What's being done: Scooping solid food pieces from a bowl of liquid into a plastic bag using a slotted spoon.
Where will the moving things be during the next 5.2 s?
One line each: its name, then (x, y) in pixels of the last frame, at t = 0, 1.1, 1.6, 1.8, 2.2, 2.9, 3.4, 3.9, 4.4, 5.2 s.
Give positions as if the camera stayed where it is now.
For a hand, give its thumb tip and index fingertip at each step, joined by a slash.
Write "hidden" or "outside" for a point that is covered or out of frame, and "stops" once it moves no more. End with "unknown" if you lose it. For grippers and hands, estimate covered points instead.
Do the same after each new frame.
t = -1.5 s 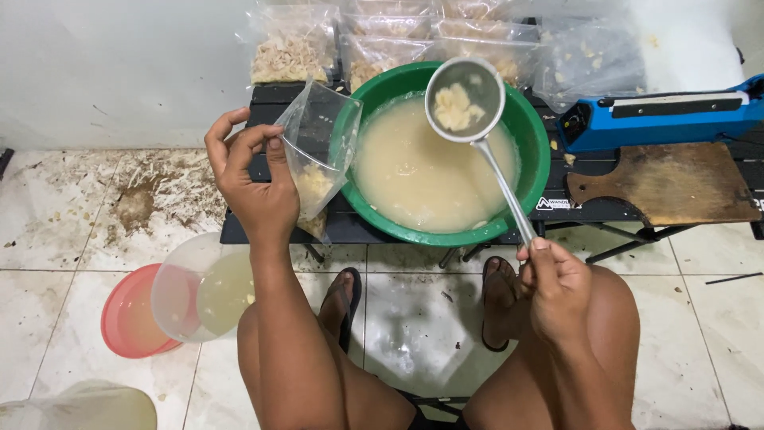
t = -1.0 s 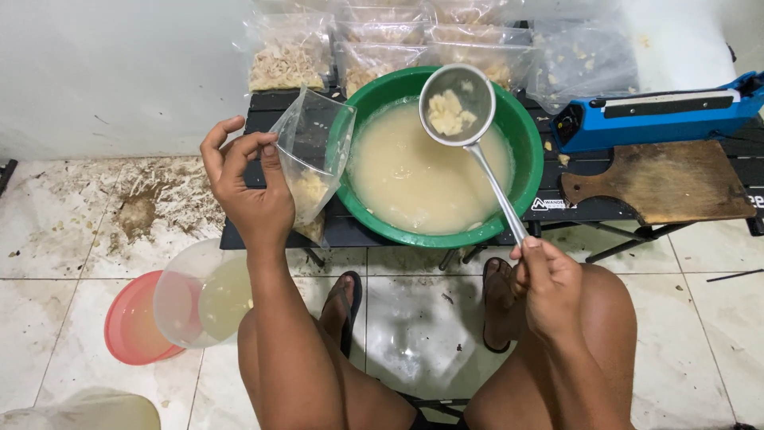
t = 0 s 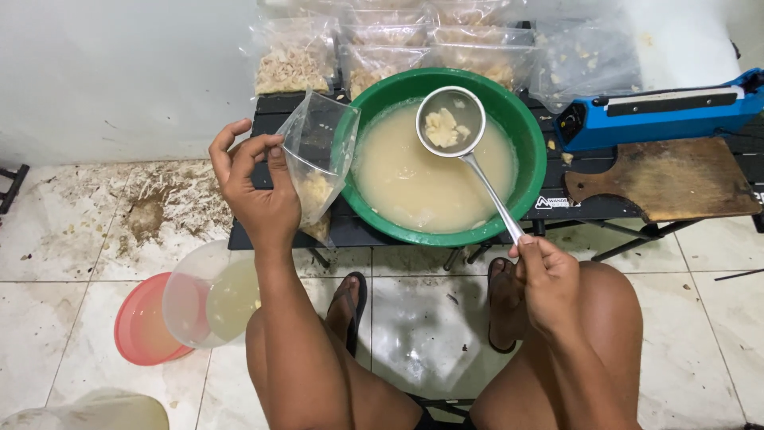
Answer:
metal strainer ladle: (466, 154) (464, 150) (462, 149) (462, 151) (454, 150) (471, 148) (466, 146) (396, 126) (379, 127) (354, 148)
clear plastic bag with food pieces: (316, 161) (317, 160) (319, 160) (320, 159) (317, 160) (318, 159) (315, 164) (313, 178) (308, 176) (301, 175)
right hand: (526, 240)/(514, 257) (534, 240)/(523, 256) (531, 240)/(522, 251) (533, 240)/(523, 251) (532, 240)/(521, 255) (530, 238)/(516, 258) (540, 233)/(525, 248) (527, 198)/(510, 191) (524, 174)/(507, 155) (486, 156)/(442, 148)

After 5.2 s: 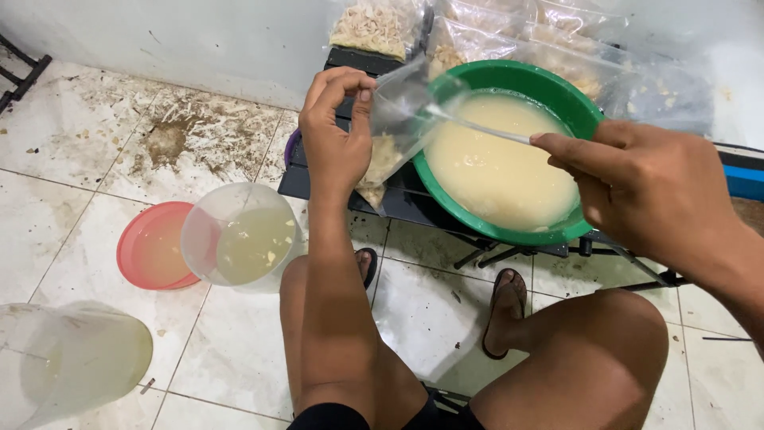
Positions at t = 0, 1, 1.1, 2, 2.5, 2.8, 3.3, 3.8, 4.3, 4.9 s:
metal strainer ladle: (451, 117) (595, 132) (601, 137) (578, 154) (535, 191) (514, 204) (504, 204) (529, 192) (552, 172) (563, 121)
clear plastic bag with food pieces: (394, 129) (406, 123) stops
right hand: (591, 162)/(549, 141) (686, 208)/(684, 197) (680, 214)/(677, 200) (666, 217)/(668, 206) (641, 246)/(631, 242) (628, 249)/(607, 255) (626, 250)/(604, 251) (641, 252)/(622, 250) (656, 252)/(652, 240) (628, 187)/(621, 176)

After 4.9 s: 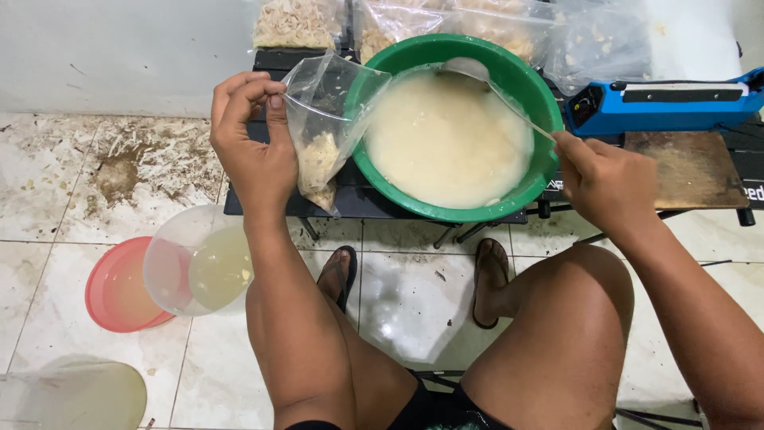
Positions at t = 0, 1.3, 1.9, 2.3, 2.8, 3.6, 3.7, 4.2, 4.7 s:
metal strainer ladle: (494, 88) (448, 182) (455, 177) (452, 184) (464, 171) (466, 165) (464, 168) (476, 144) (472, 125)
right hand: (568, 143)/(560, 134) (563, 206)/(547, 216) (571, 208)/(552, 216) (571, 217)/(552, 223) (572, 211)/(551, 213) (569, 208)/(551, 214) (570, 207)/(547, 211) (574, 189)/(557, 188) (559, 169)/(543, 172)

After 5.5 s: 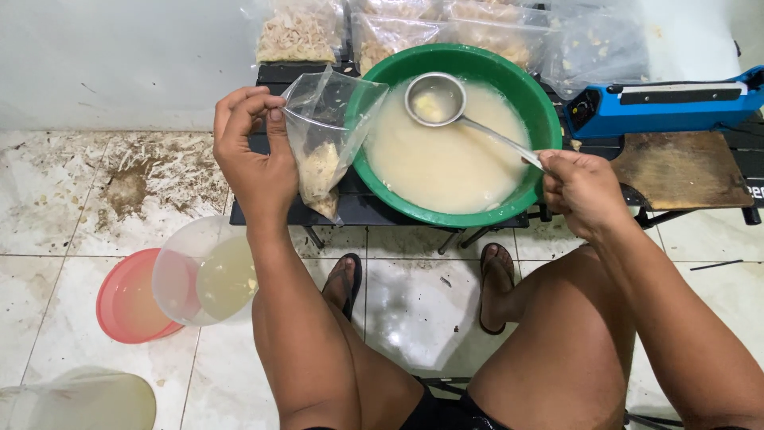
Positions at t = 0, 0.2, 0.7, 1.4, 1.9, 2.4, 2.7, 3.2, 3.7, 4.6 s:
metal strainer ladle: (462, 119) (470, 116) (487, 124) (506, 125) (494, 135) (466, 141) (455, 154) (453, 156) (460, 148) (490, 118)
right hand: (544, 156)/(534, 154) (554, 157)/(538, 158) (575, 165)/(560, 167) (598, 170)/(580, 173) (587, 177)/(567, 178) (565, 184)/(547, 182) (558, 192)/(540, 193) (550, 198)/(535, 198) (566, 192)/(547, 188) (586, 184)/(573, 174)

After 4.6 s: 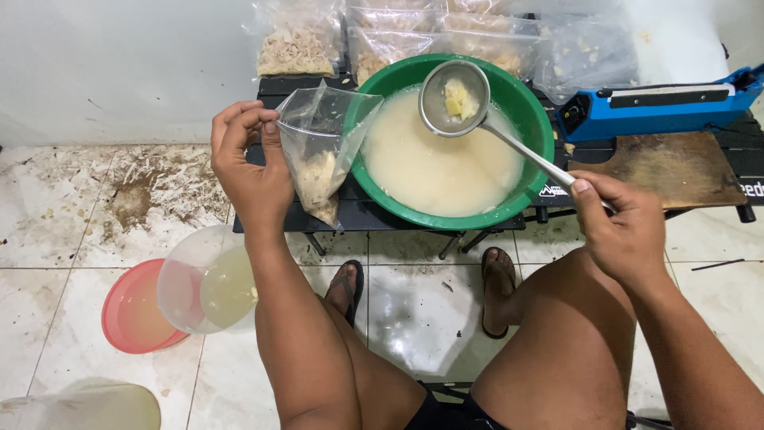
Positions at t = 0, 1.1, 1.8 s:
metal strainer ladle: (483, 123) (499, 141) (494, 140)

